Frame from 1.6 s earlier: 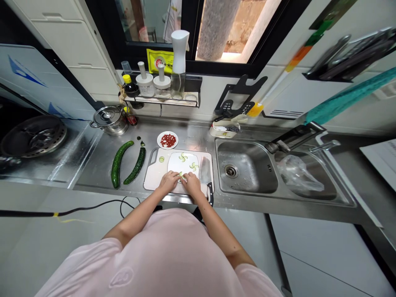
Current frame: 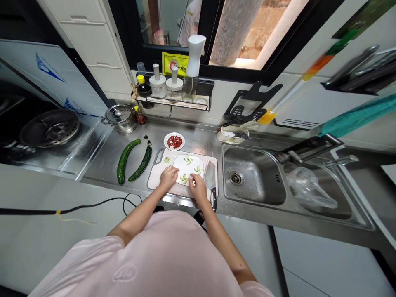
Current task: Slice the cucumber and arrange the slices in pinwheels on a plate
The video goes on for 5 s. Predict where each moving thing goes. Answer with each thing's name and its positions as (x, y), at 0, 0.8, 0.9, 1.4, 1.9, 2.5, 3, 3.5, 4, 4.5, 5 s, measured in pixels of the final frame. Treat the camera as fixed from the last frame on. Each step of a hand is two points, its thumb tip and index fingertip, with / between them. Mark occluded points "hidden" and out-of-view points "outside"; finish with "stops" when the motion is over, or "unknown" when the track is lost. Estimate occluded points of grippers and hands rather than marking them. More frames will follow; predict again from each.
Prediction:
thin round cucumber slice: (167, 160) (167, 160) (167, 160) (167, 160) (170, 158) (188, 161) (189, 163) (191, 162) (188, 161) (187, 159) (185, 158)
left hand: (176, 172)/(180, 171) (166, 162)/(165, 159) (166, 162)/(165, 159) (166, 162)/(166, 159) (173, 159)/(170, 157) (186, 164)/(184, 160) (189, 166)/(188, 162) (187, 160)/(188, 165) (187, 162)/(184, 157) stops
right hand: (190, 179)/(189, 175) (192, 179)/(190, 175) (192, 179)/(190, 176) (194, 179)/(192, 176) (193, 178)/(192, 175) (192, 163)/(191, 160) (191, 164)/(190, 166) (195, 160)/(194, 162) (192, 164)/(190, 165) stops

